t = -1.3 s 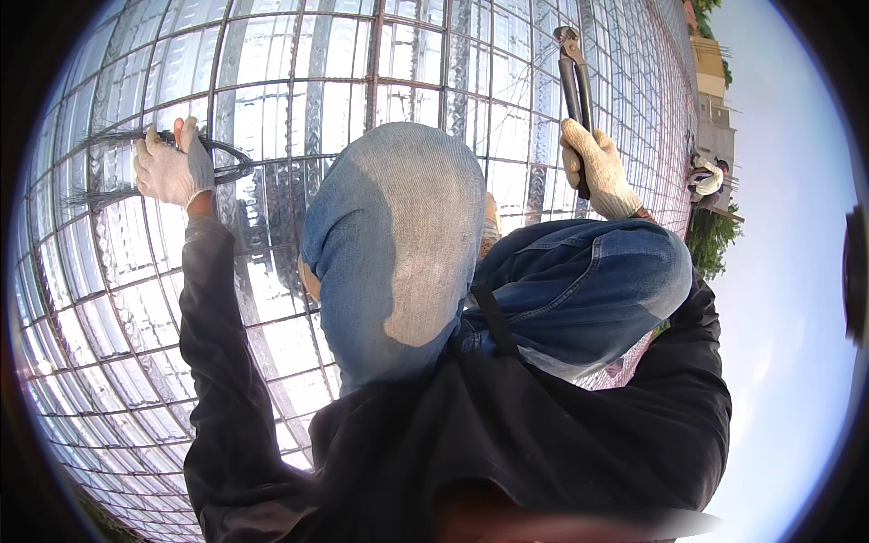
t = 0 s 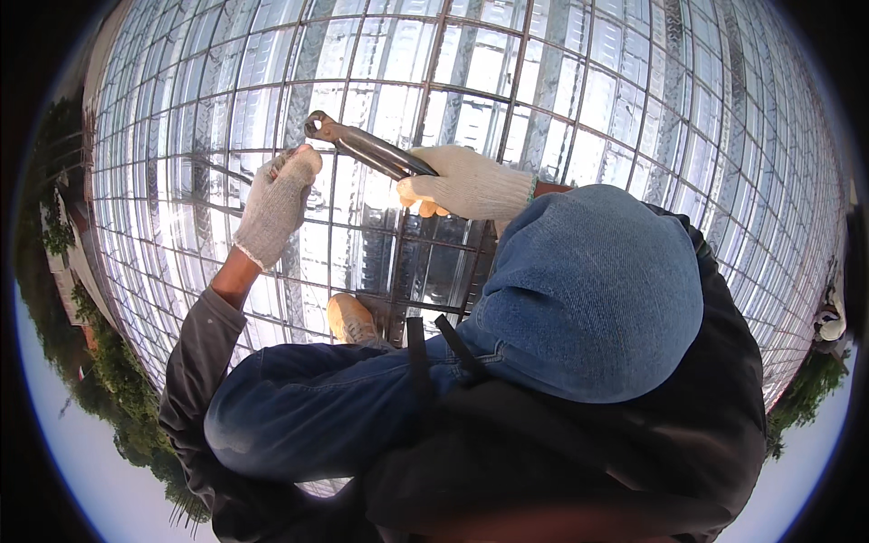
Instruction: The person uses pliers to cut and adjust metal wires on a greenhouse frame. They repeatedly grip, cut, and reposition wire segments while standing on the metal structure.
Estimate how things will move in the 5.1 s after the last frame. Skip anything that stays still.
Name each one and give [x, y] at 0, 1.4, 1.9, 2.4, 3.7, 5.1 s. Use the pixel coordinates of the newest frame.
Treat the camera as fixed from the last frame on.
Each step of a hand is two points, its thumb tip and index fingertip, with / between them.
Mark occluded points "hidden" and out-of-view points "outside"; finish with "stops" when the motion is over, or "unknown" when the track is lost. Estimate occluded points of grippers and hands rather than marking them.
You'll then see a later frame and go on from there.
long-handled steel pliers: [369, 149] [620, 59] stops
thin piece of tie wire: [301, 152] [534, 3] [491, 18] [464, 1] [468, 21] [496, 4]
left hand: [301, 161]/[309, 159] outside outside outside outside outside
right hand: [394, 193]/[404, 189] [577, 27]/[542, 12] [513, 52]/[501, 53] [470, 26]/[453, 44] [515, 73]/[508, 96] [536, 35]/[529, 43]

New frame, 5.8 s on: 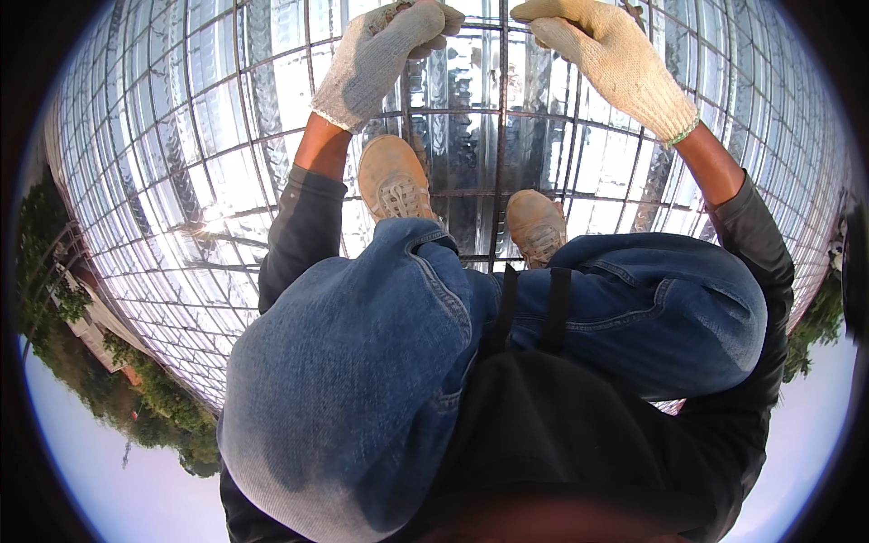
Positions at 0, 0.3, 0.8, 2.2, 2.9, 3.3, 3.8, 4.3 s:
thin piece of tie wire: [486, 19] [493, 31] [499, 44] [507, 32] [496, 43] [480, 44] [498, 34] [499, 28]
left hand: [431, 20]/[446, 20] [419, 21]/[422, 16] [485, 65]/[459, 44] [499, 38]/[492, 30] [513, 20]/[516, 11] [470, 40]/[470, 18] [495, 48]/[494, 44] [509, 3]/[502, 0]
right hand: [528, 34]/[509, 28] outside [529, 9]/[524, 8] [525, 36]/[519, 47] [481, 70]/[467, 70] [492, 63]/[483, 58] [507, 19]/[516, 16] [513, 34]/[518, 37]

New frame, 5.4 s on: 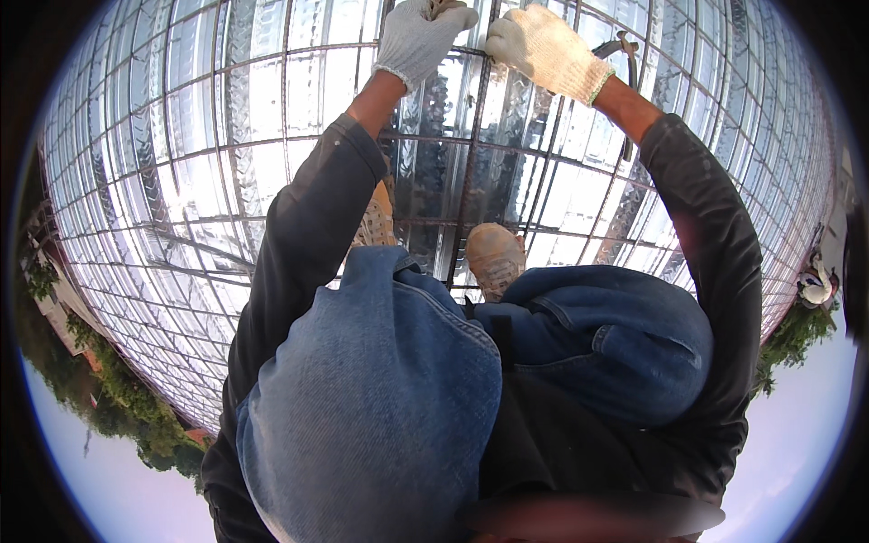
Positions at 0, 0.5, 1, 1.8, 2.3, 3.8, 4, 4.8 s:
long-handled steel pliers: [619, 61] [619, 61] [619, 61] [608, 67] [612, 68] hidden [768, 99] outside
left hand: [445, 9]/[455, 2] [321, 4]/outside [358, 25]/[333, 11] [294, 31]/[259, 29] [306, 30]/[284, 44] [305, 28]/[283, 38] [313, 28]/[289, 37] [318, 32]/[291, 49]
right hand: [498, 54]/[491, 45] [485, 48]/[505, 50] [514, 44]/[529, 27] [617, 90]/[639, 84] [624, 100]/[639, 94] unknown

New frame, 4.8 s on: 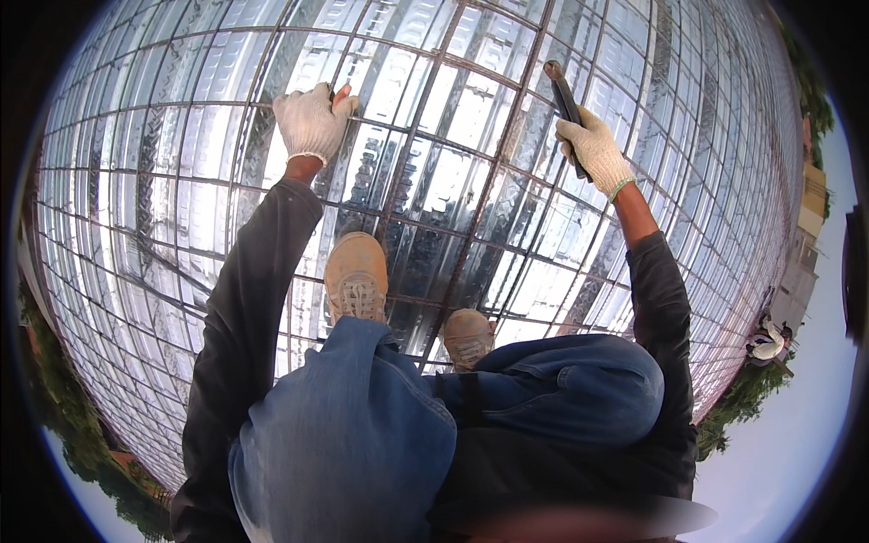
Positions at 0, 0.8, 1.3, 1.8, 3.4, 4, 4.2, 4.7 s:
long-handled steel pliers: [568, 111] [560, 81] [561, 83] [588, 119] [565, 177] [553, 174] [554, 180] [556, 182]
right hand: [560, 124]/[560, 125] [559, 100]/[567, 99] [557, 99]/[565, 102] [589, 145]/[589, 124] [605, 185]/[575, 154] [588, 184]/[572, 155] [575, 197]/[586, 179] [591, 211]/[583, 170]

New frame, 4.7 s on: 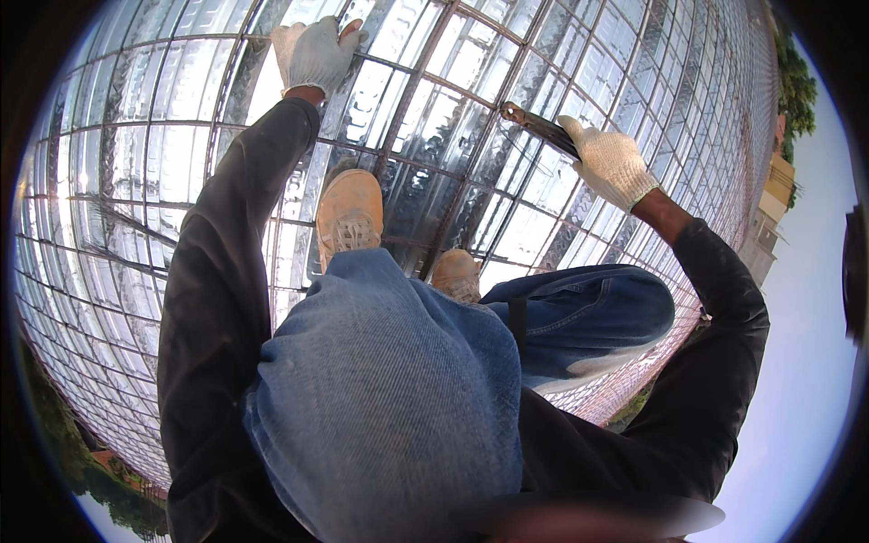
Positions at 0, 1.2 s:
right hand: [581, 163]/[576, 125] [574, 134]/[596, 132]

